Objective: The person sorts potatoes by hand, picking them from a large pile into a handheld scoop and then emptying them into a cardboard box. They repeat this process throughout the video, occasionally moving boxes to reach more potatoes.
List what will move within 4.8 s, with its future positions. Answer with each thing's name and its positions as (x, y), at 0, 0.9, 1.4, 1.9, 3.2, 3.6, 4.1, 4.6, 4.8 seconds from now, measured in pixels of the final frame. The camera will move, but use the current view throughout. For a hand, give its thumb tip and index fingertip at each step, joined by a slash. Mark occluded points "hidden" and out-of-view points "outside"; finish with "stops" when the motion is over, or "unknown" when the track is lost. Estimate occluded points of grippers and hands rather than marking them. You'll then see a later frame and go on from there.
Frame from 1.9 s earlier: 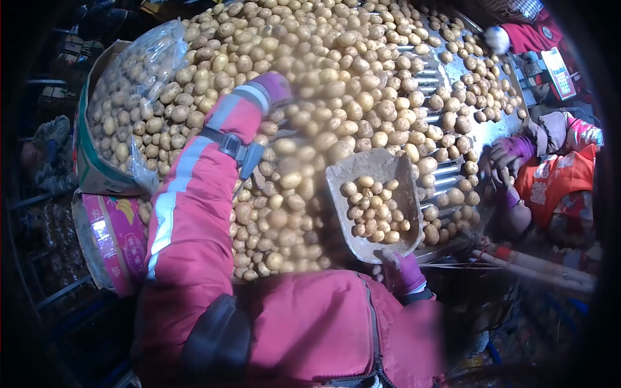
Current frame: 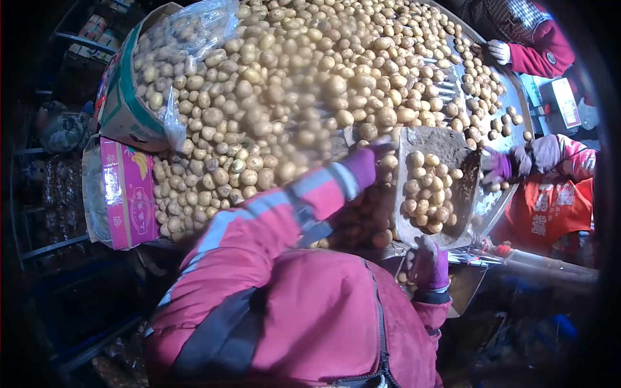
grey plastic scoop: (437, 188) (414, 191) (408, 180) (405, 188) (389, 197) (382, 189) (391, 202) (380, 199) (387, 199)
batch of small potatoes: (429, 192) (409, 197) (403, 185) (401, 192) (387, 201) (379, 194) (388, 207) (379, 200) (385, 201)
left hand: (378, 151)/(384, 139) (302, 112)/(295, 94) (301, 130)/(304, 121) (307, 108)/(310, 101) (333, 122)/(332, 114) (346, 122)/(349, 116) (343, 123)/(343, 113) (315, 134)/(320, 114) (263, 181)/(259, 144)
right hand: (428, 241)/(415, 242) (408, 242)/(397, 245) (410, 230)/(394, 234) (400, 239)/(391, 241) (393, 240)/(385, 243) (386, 235)/(380, 238) (392, 246)/(383, 251) (386, 249)/(378, 248) (390, 248)/(383, 246)

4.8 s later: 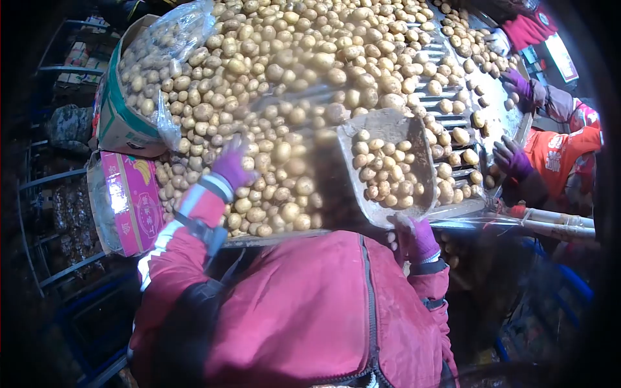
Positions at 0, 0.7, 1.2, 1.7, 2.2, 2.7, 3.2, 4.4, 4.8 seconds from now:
grey plastic scoop: (388, 168) (421, 165) (406, 165) (382, 171) (393, 178) (391, 185) (383, 176) (395, 167) (398, 182)
batch of small potatoes: (386, 170) (416, 165) (404, 168) (380, 173) (390, 180) (388, 189) (381, 181) (389, 170) (392, 184)
left hand: (259, 166)/(250, 130) (364, 126)/(367, 100) (258, 123)/(261, 114) (299, 139)/(305, 130) (298, 155)/(303, 145) (260, 146)/(261, 131) (228, 146)/(233, 139) (315, 154)/(309, 124) (236, 148)/(219, 127)
right hand: (398, 220)/(391, 218) (417, 222)/(411, 221) (411, 224)/(403, 224) (396, 228)/(392, 226) (405, 225)/(399, 234) (402, 235)/(397, 234) (398, 228)/(392, 228) (399, 227)/(391, 230) (395, 243)/(395, 230)

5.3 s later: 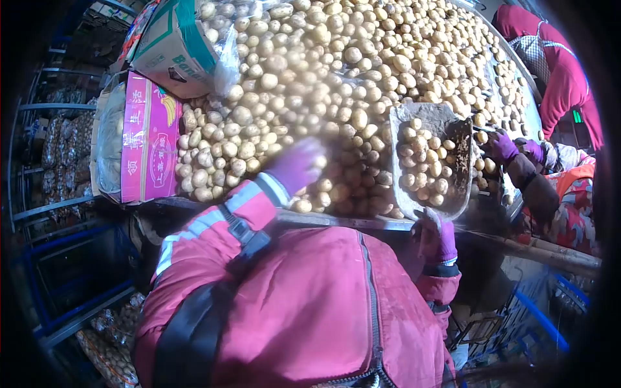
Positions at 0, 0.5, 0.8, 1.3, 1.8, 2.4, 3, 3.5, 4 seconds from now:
grey plastic scoop: (432, 161) (437, 178) (441, 172) (424, 161) (423, 168) (409, 177) (393, 188) (378, 185) (372, 179)
batch of small potatoes: (425, 162) (430, 180) (435, 173) (418, 163) (418, 169) (406, 178) (389, 191) (374, 188) (372, 183)
left hand: (316, 166)/(320, 143) (361, 116)/(354, 92) (366, 144)/(367, 123) (322, 135)/(322, 118) (296, 131)/(300, 119) (299, 137)/(306, 124) (300, 136)/(304, 127) (321, 119)/(332, 114) (273, 138)/(277, 124)
right hand: (424, 218)/(418, 221) (425, 231)/(419, 228) (428, 225)/(421, 223) (422, 215)/(412, 218) (416, 226)/(413, 221) (410, 233)/(405, 229) (399, 237)/(388, 236) (387, 233)/(382, 224) (383, 220)/(375, 219)

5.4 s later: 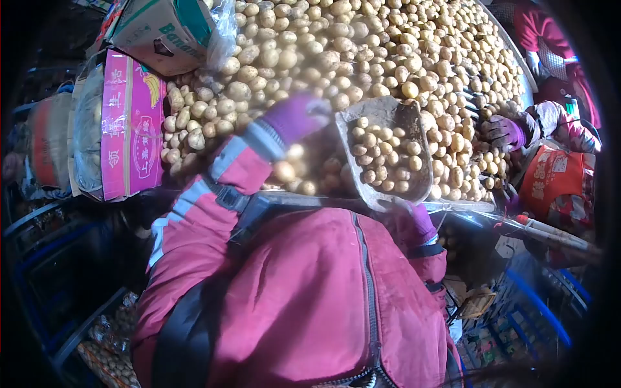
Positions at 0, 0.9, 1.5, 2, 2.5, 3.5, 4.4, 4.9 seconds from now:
grey plastic scoop: (385, 153) (398, 176) (400, 171) (394, 154) (384, 159) (392, 153) (382, 166) (381, 166)
batch of small potatoes: (384, 156) (397, 178) (400, 172) (393, 154) (384, 160) (393, 154) (382, 168) (381, 167)
left hand: (325, 125)/(330, 115) (275, 146)/(267, 122) (309, 129)/(292, 110) (234, 136)/(229, 117) (237, 105)/(232, 91) (271, 104)/(272, 96) (281, 100)/(282, 94) (313, 109)/(312, 105)
right hand: (394, 208)/(388, 202) (409, 223)/(400, 217) (406, 220)/(399, 219) (395, 204)/(389, 210) (384, 217)/(383, 214) (399, 209)/(391, 209) (394, 218)/(384, 215) (400, 216)/(390, 201)

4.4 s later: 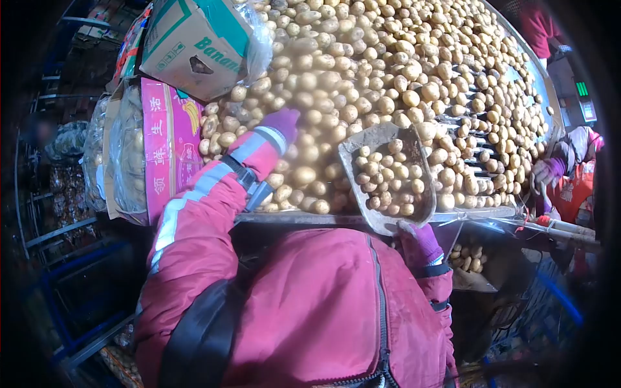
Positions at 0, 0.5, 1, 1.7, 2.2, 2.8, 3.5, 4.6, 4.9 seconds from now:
grey plastic scoop: (388, 178) (387, 178) (382, 169) (384, 172) (410, 256) (401, 304) (452, 321) (516, 309) (489, 324)
batch of small potatoes: (389, 179) (387, 179) (383, 171) (387, 173) (409, 256) (403, 303) (452, 321) hidden hidden
dark rotten potato: hidden hidden hidden (290, 106) (470, 271) hidden hidden hidden hidden
left hand: (296, 125)/(297, 119) (320, 133)/(320, 129) (236, 105)/(232, 93) (277, 107)/(296, 93) (470, 279)/(473, 258) (439, 342)/(455, 337) (424, 214)/(454, 203) (431, 222)/(457, 211) (432, 225)/(459, 214)
right hand: (402, 226)/(395, 224) (406, 223)/(400, 210) (395, 221)/(388, 213) (388, 230)/(385, 223) (395, 285)/(389, 282) (390, 316)/(382, 310) (432, 328)/(428, 320) (497, 303)/(500, 305) (466, 335)/(465, 326)

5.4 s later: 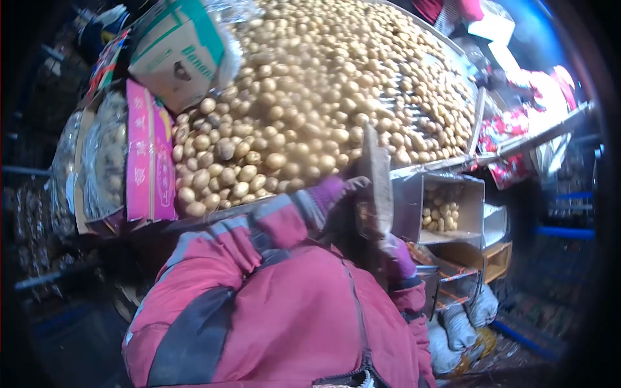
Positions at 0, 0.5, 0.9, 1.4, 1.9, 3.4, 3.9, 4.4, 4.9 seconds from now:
grey plastic scoop: (376, 182) (246, 159) (302, 126) (375, 87) (348, 75) (341, 91) (360, 79) (358, 25) (386, 72)
left hand: (365, 186)/(364, 175) (239, 163)/(226, 148) (301, 129)/(280, 113) (379, 91)/(363, 76) (333, 91)/(324, 80) (325, 92)/(321, 85) (332, 94)/(323, 84) (267, 111)/(252, 101) (309, 113)/(295, 101)
right hand: (374, 250)/(376, 243) (279, 208)/(276, 212) (322, 184)/(322, 181) (393, 140)/(391, 139) (373, 122)/(369, 125) (366, 137)/(359, 141) (379, 123)/(375, 127) (357, 69)/(358, 64) (398, 113)/(401, 118)

